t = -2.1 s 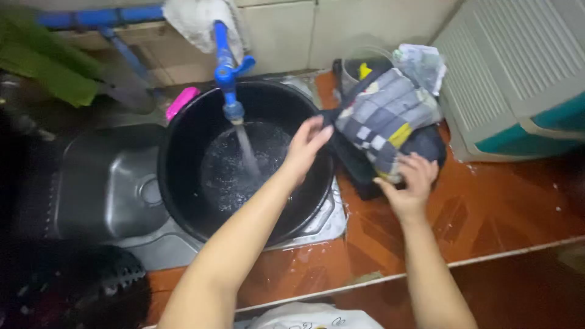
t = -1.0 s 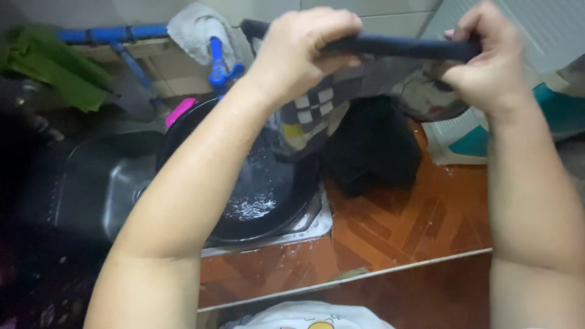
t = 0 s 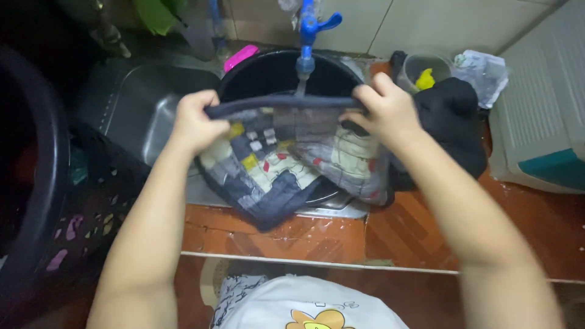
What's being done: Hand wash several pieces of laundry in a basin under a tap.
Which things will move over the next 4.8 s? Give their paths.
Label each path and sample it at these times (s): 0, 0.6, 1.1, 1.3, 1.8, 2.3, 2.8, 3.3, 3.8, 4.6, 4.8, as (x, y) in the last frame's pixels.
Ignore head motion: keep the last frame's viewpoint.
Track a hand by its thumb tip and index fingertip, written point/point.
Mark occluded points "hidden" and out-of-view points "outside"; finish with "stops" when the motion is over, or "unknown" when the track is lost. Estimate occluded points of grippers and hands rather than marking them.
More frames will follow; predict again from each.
grey patchwork mat with checkered and yellow squares: (292, 155) (287, 161) (289, 165) (286, 151) (297, 128) (294, 126) (296, 127) (288, 140) (294, 143) (293, 148) (288, 133)
left hand: (227, 126)/(216, 118) (260, 155)/(241, 125) (259, 147)/(238, 118) (262, 117)/(240, 93) (290, 140)/(279, 109) (299, 160)/(285, 120) (279, 175)/(288, 134) (273, 171)/(276, 157) (292, 170)/(285, 126) (270, 127)/(271, 125) (276, 129)/(285, 127)
right hand: (347, 121)/(362, 98) (335, 166)/(346, 142) (322, 144)/(331, 125) (329, 142)/(334, 124) (303, 149)/(308, 121) (305, 162)/(306, 126) (313, 174)/(306, 136) (297, 174)/(301, 156) (312, 155)/(311, 120) (267, 136)/(269, 118) (268, 130)/(268, 109)

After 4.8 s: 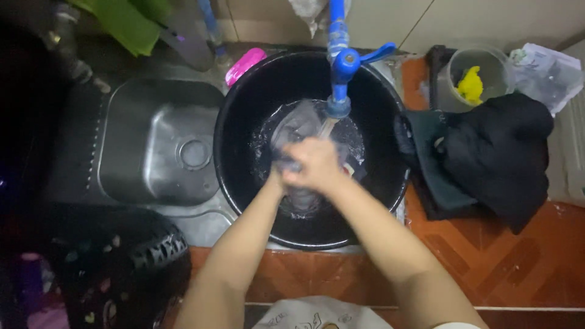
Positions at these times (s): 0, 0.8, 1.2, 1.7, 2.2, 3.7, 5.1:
grey patchwork mat with checkered and yellow squares: (306, 155) (307, 156) (305, 161) (293, 158) (329, 158) (320, 172) (320, 172)
black-backed patchwork mat with red diamonds: (498, 155) (498, 155) (498, 155) (498, 155) (498, 155) (353, 181) (314, 155)
left hand: (291, 148)/(301, 143) (311, 164)/(297, 135) (303, 160)/(278, 135) (282, 146)/(267, 152) (295, 151)/(276, 148) (254, 184)/(246, 175) (297, 166)/(279, 128)
right hand: (286, 172)/(285, 146) (316, 157)/(330, 127) (328, 159)/(341, 135) (273, 201)/(275, 171) (359, 170)/(371, 153) (459, 176)/(472, 162) (355, 144)/(365, 113)

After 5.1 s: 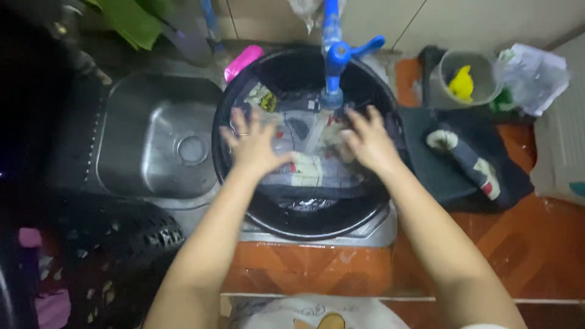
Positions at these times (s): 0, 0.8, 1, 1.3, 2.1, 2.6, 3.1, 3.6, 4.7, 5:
black-backed patchwork mat with red diamonds: (306, 146) (301, 125) (303, 130) (305, 126) (265, 87) stops
dark-backed patchwork mat with red bow print: (448, 157) (448, 157) (448, 157) (473, 150) (513, 240) (306, 141) (309, 129) (310, 135) (241, 119) (241, 119)
black-backed patchwork mat with red leaf print: (507, 178) (507, 178) (507, 178) (507, 178) (507, 178) (507, 178) (507, 178) (448, 158) (540, 167) (445, 159)
left hand: (289, 156)/(271, 119) (301, 150)/(291, 117) (307, 152)/(295, 129) (339, 166)/(338, 141) (310, 199)/(323, 178) (248, 103)/(231, 73) (314, 150)/(301, 129) (312, 152)/(299, 133) (379, 171)/(397, 183) (294, 174)/(314, 164)
right hand: (346, 133)/(354, 102) (339, 140)/(345, 121) (427, 154)/(462, 118) (482, 146)/(499, 135) outside (336, 124)/(349, 100) (310, 153)/(316, 131) (431, 172)/(463, 147) outside outside/(579, 105)

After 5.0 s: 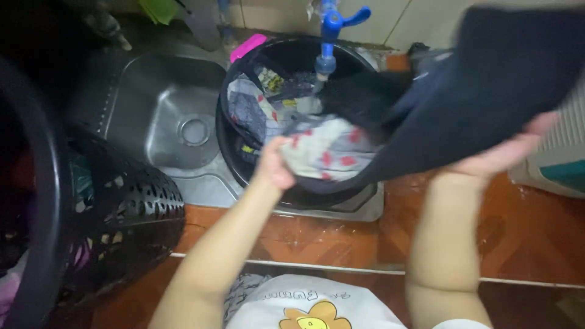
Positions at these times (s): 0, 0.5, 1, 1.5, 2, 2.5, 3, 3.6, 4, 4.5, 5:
black-backed patchwork mat with red leaf print: (420, 123) (308, 120) (308, 116) (314, 119) (311, 114) (305, 108) stops
left hand: (288, 137)/(307, 132) (258, 130)/(248, 101) (265, 126)/(262, 96) (312, 101)/(312, 81) (323, 109)/(325, 83) (301, 117)/(302, 110) (268, 106)/(288, 102) (359, 93)/(381, 93) (415, 131)/(417, 130) (390, 209)/(400, 182) (390, 186)/(384, 149)
right hand: (547, 116)/(523, 66) (362, 112)/(376, 94) (334, 123)/(336, 108) (352, 137)/(358, 125) (344, 139)/(360, 102) (319, 107)/(315, 103) (326, 107)/(311, 103) (419, 108)/(404, 100) (484, 174)/(476, 168) (394, 132)/(408, 114) (411, 121)/(421, 108)

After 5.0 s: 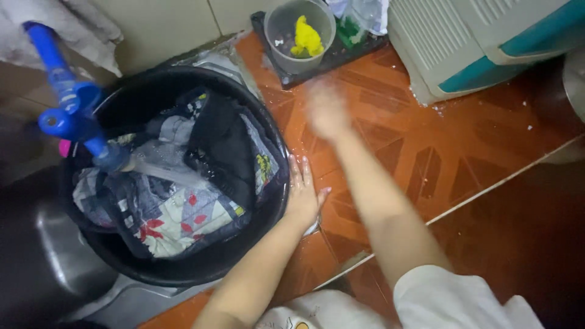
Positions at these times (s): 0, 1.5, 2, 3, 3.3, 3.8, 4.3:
black-backed patchwork mat with red leaf print: (183, 178) (183, 178) (183, 178) (156, 200) (172, 197) (167, 191) (184, 201)
left hand: (329, 190)/(301, 158) (264, 115)/(283, 102) (170, 159)/(179, 140) (224, 206)/(201, 185) (237, 213)/(210, 190) (219, 201)/(211, 196) (193, 186)/(148, 163)
right hand: (312, 107)/(315, 88) (323, 103)/(309, 103) (321, 133)/(321, 117) (177, 237)/(153, 216) (180, 184)/(168, 156) (183, 195)/(169, 169) (202, 206)/(188, 167)

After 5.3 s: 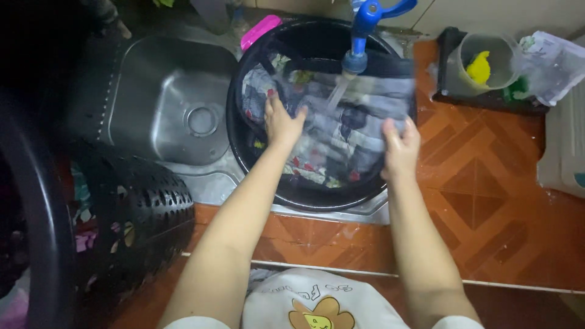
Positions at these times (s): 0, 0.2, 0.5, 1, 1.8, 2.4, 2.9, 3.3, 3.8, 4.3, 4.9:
black-backed patchwork mat with red leaf print: (347, 123) (365, 139) (346, 125) (318, 113) (322, 124) (318, 124) (317, 129) (320, 124) (325, 114) (332, 115) (321, 115)
left hand: (307, 106)/(275, 89) (324, 96)/(306, 100) (307, 93)/(313, 105) (310, 127)/(302, 92) (305, 135)/(281, 106) (311, 101)/(310, 73) (316, 106)/(297, 69) (310, 109)/(302, 83) (287, 112)/(270, 64) (333, 111)/(290, 81) (325, 125)/(293, 89)
right hand: (381, 123)/(383, 114) (397, 138)/(396, 119) (369, 130)/(375, 115) (315, 126)/(326, 107) (339, 125)/(359, 99) (314, 146)/(335, 111) (323, 131)/(340, 110) (337, 139)/(347, 121) (361, 139)/(374, 115) (315, 111)/(322, 88) (320, 124)/(331, 101)

